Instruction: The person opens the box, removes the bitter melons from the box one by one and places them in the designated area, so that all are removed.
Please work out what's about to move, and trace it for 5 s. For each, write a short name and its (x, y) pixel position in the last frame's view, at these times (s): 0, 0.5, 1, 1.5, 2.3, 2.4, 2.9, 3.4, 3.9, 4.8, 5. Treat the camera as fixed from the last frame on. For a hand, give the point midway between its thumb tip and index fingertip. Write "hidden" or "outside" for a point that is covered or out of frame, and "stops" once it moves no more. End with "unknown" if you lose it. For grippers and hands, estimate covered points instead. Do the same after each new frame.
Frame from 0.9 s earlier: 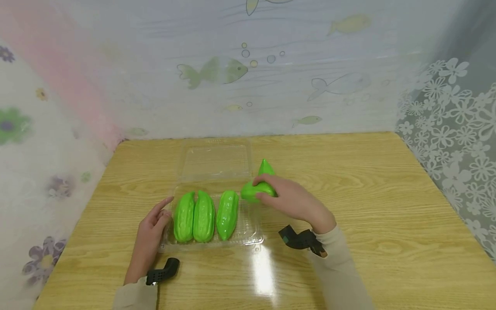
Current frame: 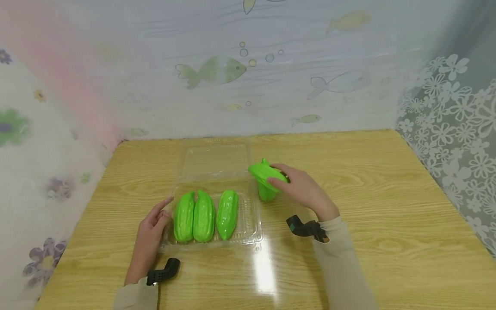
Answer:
green bitter melon: (268, 176) (282, 168) (291, 168) (288, 172) (285, 177) (284, 177) (283, 180) (287, 186) (279, 180) stops
right hand: (266, 172) (286, 161) (294, 161) (291, 166) (286, 172) (285, 172) (283, 174) (285, 176) (294, 171) (258, 168) (250, 168)

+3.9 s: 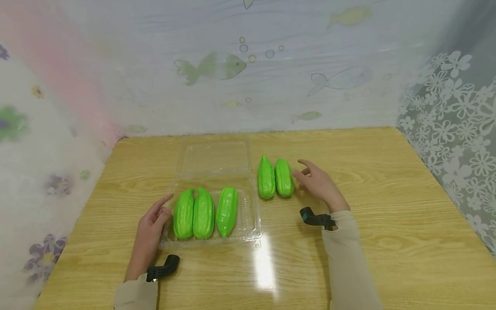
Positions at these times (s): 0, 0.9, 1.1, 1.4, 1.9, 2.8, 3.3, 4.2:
green bitter melon: (226, 211) (226, 211) (226, 211) (226, 211) (226, 211) (219, 199) (220, 194) (229, 176)
left hand: (168, 202) (168, 194) stops
right hand: (293, 166) (256, 161) (248, 161) (236, 167) (219, 187) (212, 200) (212, 198) (221, 181)

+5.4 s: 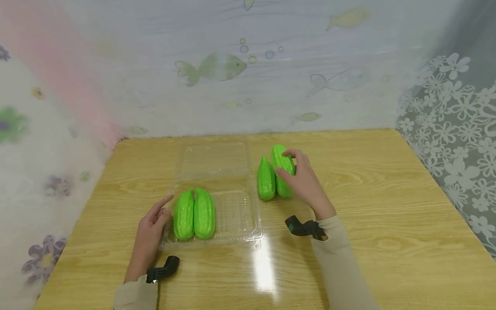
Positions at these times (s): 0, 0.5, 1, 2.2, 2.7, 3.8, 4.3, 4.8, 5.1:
green bitter melon: (284, 163) (299, 164) (304, 169) (301, 180) (305, 184) stops
right hand: (277, 160) (296, 158) (300, 162) (300, 166) (304, 169) (296, 158) (259, 171) (234, 187) (226, 195)

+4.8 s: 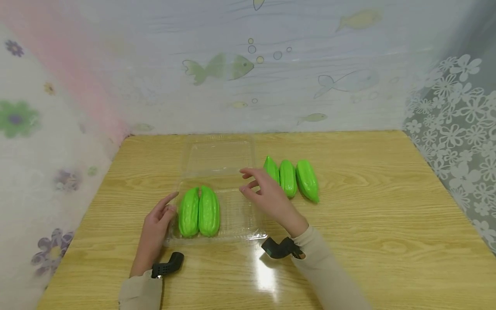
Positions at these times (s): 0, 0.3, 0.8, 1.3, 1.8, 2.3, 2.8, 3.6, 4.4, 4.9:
green bitter melon: (209, 212) (209, 212) (209, 212) (209, 212) (208, 212) (208, 209) (208, 207) (228, 194) (276, 170) (301, 167)
right hand: (237, 179) (228, 187) (216, 196) (208, 201) (203, 204) (196, 214) (198, 213) (218, 189) (267, 163) (291, 158)

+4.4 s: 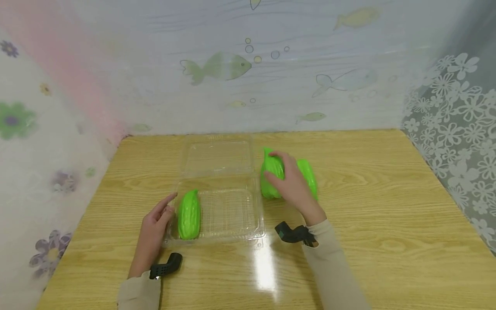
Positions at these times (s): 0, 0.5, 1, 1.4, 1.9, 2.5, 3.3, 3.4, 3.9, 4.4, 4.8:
green bitter melon: (274, 170) (299, 167) (315, 168) (322, 170) (326, 177) (324, 181) (327, 183) stops
right hand: (264, 162) (289, 158) (306, 158) (315, 160) (319, 165) (318, 169) (322, 169) (323, 169) (321, 169) (322, 169) (326, 167)

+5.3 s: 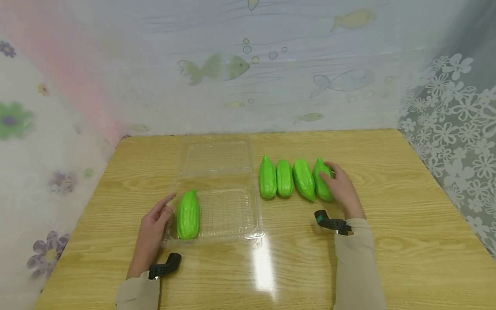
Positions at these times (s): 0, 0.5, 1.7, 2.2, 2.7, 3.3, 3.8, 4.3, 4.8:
right hand: (321, 166) (323, 165) (288, 156) (248, 172) (223, 189) (203, 200) (193, 205) (186, 211) (180, 217)

